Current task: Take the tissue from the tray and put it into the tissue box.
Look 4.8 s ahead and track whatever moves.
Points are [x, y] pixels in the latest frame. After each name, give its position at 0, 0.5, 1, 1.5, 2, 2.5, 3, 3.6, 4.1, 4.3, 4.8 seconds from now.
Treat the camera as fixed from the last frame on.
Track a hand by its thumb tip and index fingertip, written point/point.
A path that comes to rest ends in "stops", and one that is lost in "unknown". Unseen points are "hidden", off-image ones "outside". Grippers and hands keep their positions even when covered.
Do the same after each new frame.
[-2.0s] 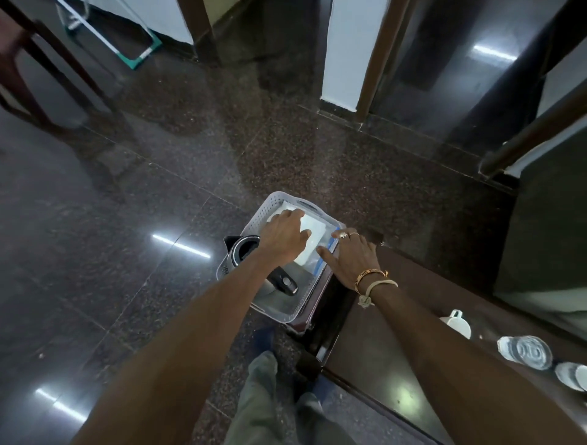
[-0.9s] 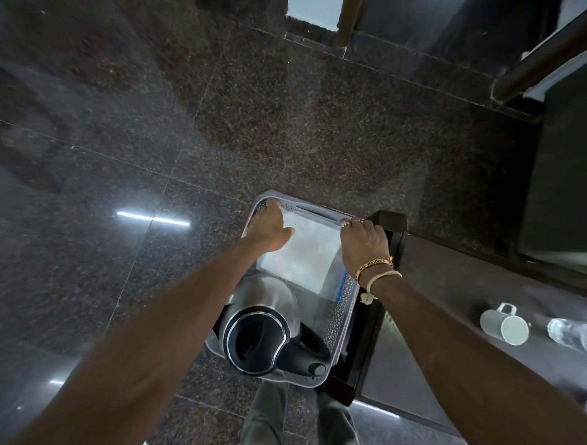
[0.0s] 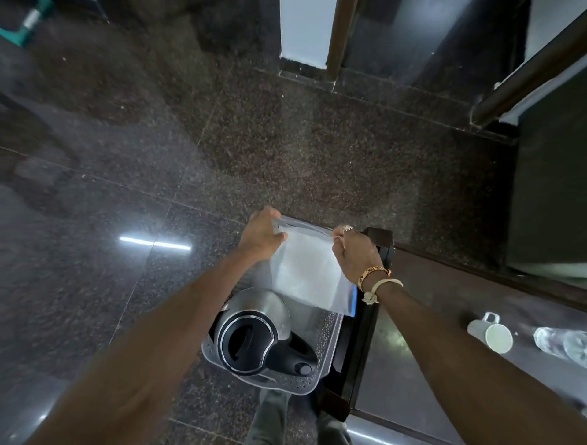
clear zip bag with blue seal: [307, 267] [327, 196] [414, 200] [517, 190] [542, 259] [565, 321] [554, 342] [563, 380] [478, 299] [435, 285] [359, 255]
white paper tissues: [305, 267] [324, 191] [404, 197] [503, 196] [520, 265] [545, 318] [528, 334] [525, 359] [454, 290] [508, 293] outside
left hand: [284, 233]/[276, 215] [301, 205]/[297, 171] [349, 140]/[306, 109] [411, 163]/[382, 126] [447, 230]/[400, 177] [443, 226]/[403, 186] [423, 229]/[404, 208] [390, 226]/[427, 234] [389, 247]/[368, 228] [339, 234]/[349, 238] [274, 219]/[288, 210]
right hand: [340, 241]/[333, 239] [378, 195]/[368, 193] [507, 155]/[514, 163] outside outside outside outside/[561, 323] outside [473, 311]/[483, 266] [521, 303]/[517, 280] [577, 306]/[575, 263]

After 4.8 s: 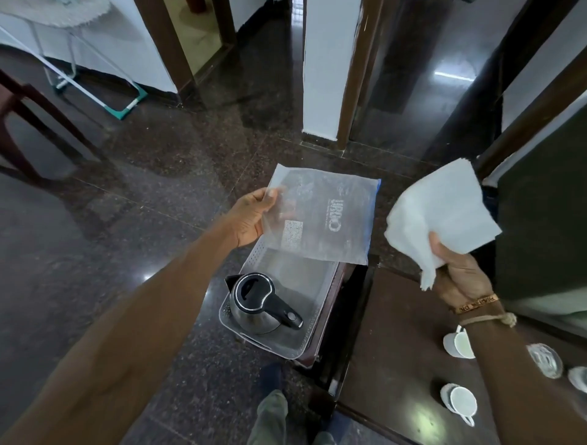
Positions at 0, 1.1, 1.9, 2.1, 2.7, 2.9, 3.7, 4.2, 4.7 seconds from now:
clear zip bag with blue seal: [321, 216] [281, 255] [287, 256] [284, 260] [303, 267] [303, 267] [303, 267] [303, 267] hidden
white paper tissues: [441, 217] [306, 265] [306, 276] [314, 264] [355, 218] [400, 230] outside outside outside
left hand: [277, 193]/[286, 194] [274, 261]/[276, 255] [273, 269]/[273, 269] [287, 255]/[279, 253] [346, 219]/[348, 215] [392, 233]/[390, 223] outside outside outside
right hand: [429, 237]/[428, 216] [305, 271]/[314, 275] [310, 275]/[317, 280] [316, 269]/[324, 273] [355, 222]/[366, 222] [398, 232]/[409, 231] outside outside outside

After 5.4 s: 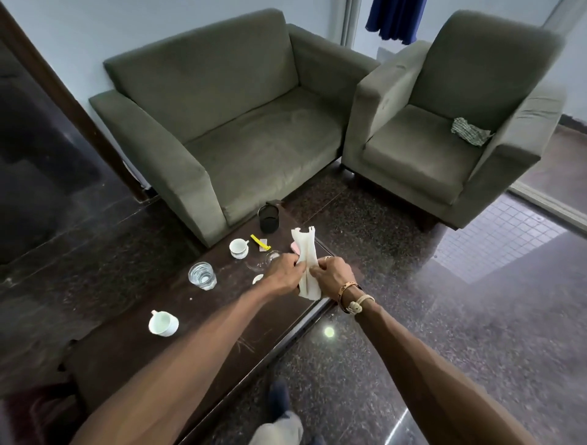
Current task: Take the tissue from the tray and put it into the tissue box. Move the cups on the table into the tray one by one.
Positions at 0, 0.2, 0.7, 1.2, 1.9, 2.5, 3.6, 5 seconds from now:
white paper tissues: [306, 262] [306, 253] [289, 223] [274, 208] [264, 207] [266, 208] [267, 207] hidden
left hand: [302, 262]/[296, 274] [304, 254]/[303, 265] [292, 223]/[290, 226] [278, 213]/[281, 215] [266, 216]/[265, 219] [265, 210]/[263, 216] [266, 208]/[261, 206] [225, 216]/[201, 197]
right hand: [313, 269]/[311, 277] [312, 256]/[311, 263] [294, 223]/[295, 226] [281, 211]/[281, 213] [273, 208]/[275, 208] [273, 206]/[276, 209] [275, 203]/[274, 203] [276, 228]/[271, 179]

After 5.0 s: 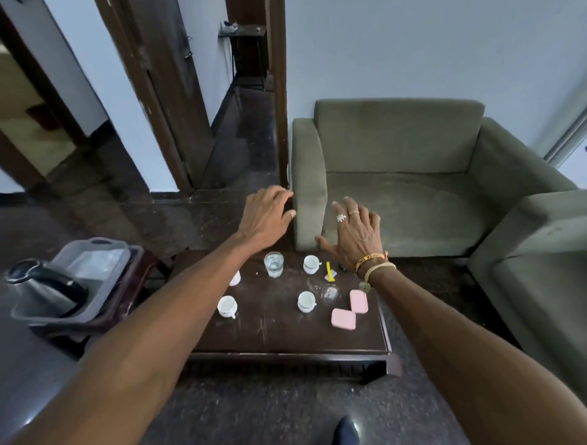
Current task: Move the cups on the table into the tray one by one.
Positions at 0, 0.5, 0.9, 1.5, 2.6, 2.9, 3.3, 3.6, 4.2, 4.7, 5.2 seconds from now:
white cup with handle: [227, 306] [227, 306] [227, 306] [227, 306] [227, 306] [227, 306] [227, 306] [227, 306] [223, 302] [149, 245] [46, 261]
left hand: [293, 212]/[289, 194] [260, 254]/[253, 239] [206, 268]/[196, 254] [102, 286]/[92, 275] [166, 247]/[164, 238] [198, 255]/[199, 247] [213, 283]/[213, 275] [218, 309]/[216, 294] [220, 310]/[219, 297] [150, 256]/[149, 240] [52, 272]/[44, 256]
right hand: [320, 242]/[339, 210] [298, 267]/[312, 239] [252, 266]/[263, 235] [157, 283]/[171, 251] [204, 244]/[217, 227] [233, 257]/[247, 244] [240, 285]/[252, 273] [235, 302]/[242, 293] [225, 296]/[228, 296] [152, 238]/[154, 240] [44, 255]/[52, 260]

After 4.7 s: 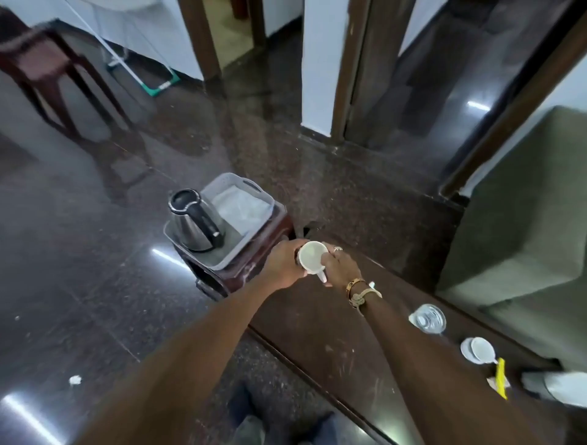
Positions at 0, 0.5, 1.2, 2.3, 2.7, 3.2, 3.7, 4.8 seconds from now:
white cup with handle: [313, 258] [202, 237] [161, 183] [210, 162] [218, 176] [225, 180] [216, 169] [173, 181]
left hand: [309, 275]/[314, 248] [207, 253]/[205, 224] [169, 200]/[168, 178] [209, 176]/[216, 166] [219, 186]/[223, 179] [218, 191]/[226, 183] [212, 175]/[223, 165] [316, 291]/[343, 269]
right hand: [323, 257]/[317, 247] [207, 236]/[212, 233] [171, 179]/[175, 191] [215, 164]/[218, 172] [220, 176]/[225, 184] [223, 180]/[226, 186] [231, 172]/[244, 172] [320, 311]/[352, 320]

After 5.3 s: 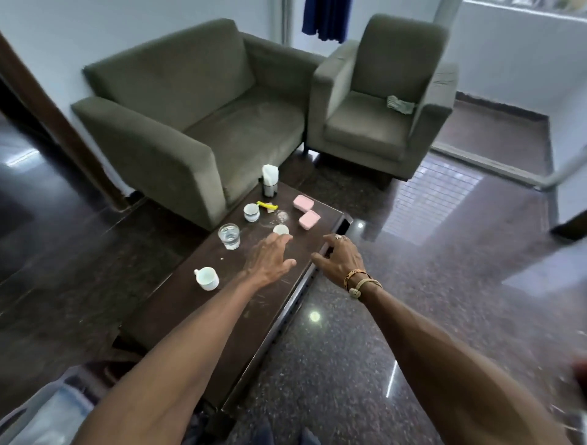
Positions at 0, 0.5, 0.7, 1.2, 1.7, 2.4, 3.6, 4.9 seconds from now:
white cup with handle: [281, 230] [281, 230] [281, 230] [281, 230] [281, 230] [281, 230] [281, 230] [259, 206]
left hand: [297, 260]/[289, 236] [345, 227]/[342, 207] [358, 216]/[354, 200] [361, 191]/[357, 177] [334, 151]/[329, 141] [311, 157]/[302, 151] [279, 228]/[262, 227] [271, 208]/[255, 203]
right hand: [311, 255]/[322, 240] [360, 225]/[373, 214] [376, 211]/[387, 202] [374, 182]/[384, 175] [348, 144]/[358, 135] [325, 146]/[327, 136] [287, 222]/[279, 216] [268, 209]/[255, 208]

